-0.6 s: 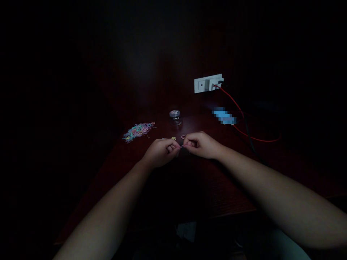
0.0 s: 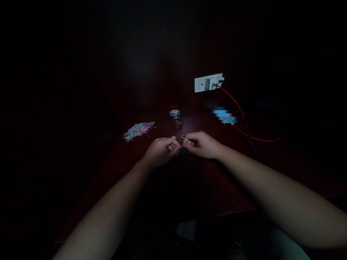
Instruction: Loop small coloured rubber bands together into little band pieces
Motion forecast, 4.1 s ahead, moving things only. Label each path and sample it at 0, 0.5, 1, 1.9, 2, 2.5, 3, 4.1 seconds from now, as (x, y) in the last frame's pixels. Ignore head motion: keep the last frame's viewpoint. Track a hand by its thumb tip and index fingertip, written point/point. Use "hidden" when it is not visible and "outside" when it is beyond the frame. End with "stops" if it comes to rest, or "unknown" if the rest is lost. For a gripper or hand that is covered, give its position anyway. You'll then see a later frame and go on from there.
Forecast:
right hand: (185, 148)/(185, 148) (186, 148)/(185, 148) (185, 147)/(186, 149) (185, 146)/(185, 148) (185, 147)/(185, 148) (187, 147)/(187, 147) (187, 146)/(187, 147) (190, 140)/(192, 141)

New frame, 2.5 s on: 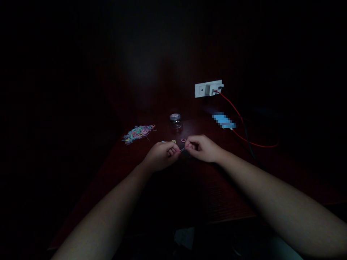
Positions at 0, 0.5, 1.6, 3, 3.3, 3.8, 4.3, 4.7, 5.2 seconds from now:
small pink rubber band piece: (183, 149) (182, 149) (183, 147) (207, 146) (206, 146) (204, 148) (204, 151) hidden hidden
left hand: (178, 154)/(179, 155) (179, 154)/(180, 154) (175, 154)/(175, 155) (174, 154)/(174, 154) (174, 154)/(173, 154) (175, 154)/(174, 155) (174, 153)/(173, 155) (175, 153)/(174, 154) (169, 150)/(169, 150)
right hand: (187, 151)/(187, 151) (186, 150)/(186, 151) (190, 144)/(192, 145) (208, 147)/(208, 148) (208, 147)/(206, 148) (205, 150)/(205, 150) (206, 145)/(204, 146) (203, 150)/(204, 149) (202, 149)/(204, 149)

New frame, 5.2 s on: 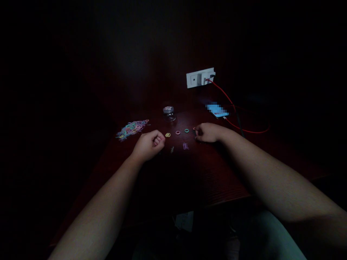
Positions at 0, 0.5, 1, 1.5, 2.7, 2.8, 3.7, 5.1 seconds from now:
left hand: (164, 142)/(164, 142) (132, 131)/(134, 128) (141, 140)/(144, 133) (141, 140)/(144, 135) (172, 138)/(172, 133) (172, 138)/(172, 133) (175, 141)/(175, 134) (173, 139)/(174, 140)
right hand: (197, 139)/(199, 139) (198, 137)/(198, 138) (198, 135)/(197, 136) (197, 135)/(197, 135) (180, 141)/(179, 139) stops

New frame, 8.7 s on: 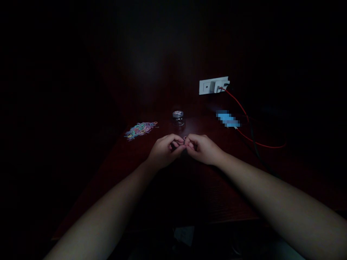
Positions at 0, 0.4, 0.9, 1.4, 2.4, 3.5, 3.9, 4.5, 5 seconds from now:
small pale rubber band piece: (185, 144) (184, 145) (183, 146) (183, 146) (184, 144) (182, 146) (180, 151) (179, 147) hidden
left hand: (184, 147)/(183, 142) (181, 146)/(184, 144) (181, 145)/(181, 145) (182, 145)/(182, 144) (181, 146)/(183, 140) (178, 145)/(180, 146) (176, 149)/(178, 151) (176, 148)/(179, 146) (177, 153)/(179, 153)

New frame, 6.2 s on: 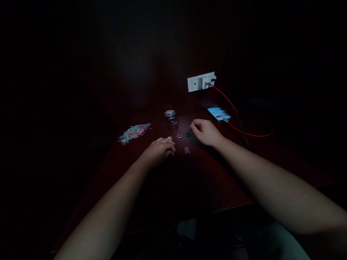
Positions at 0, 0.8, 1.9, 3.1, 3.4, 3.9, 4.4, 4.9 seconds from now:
left hand: (169, 152)/(175, 151) (169, 154)/(175, 154) (165, 159)/(177, 151) (171, 154)/(176, 152) stops

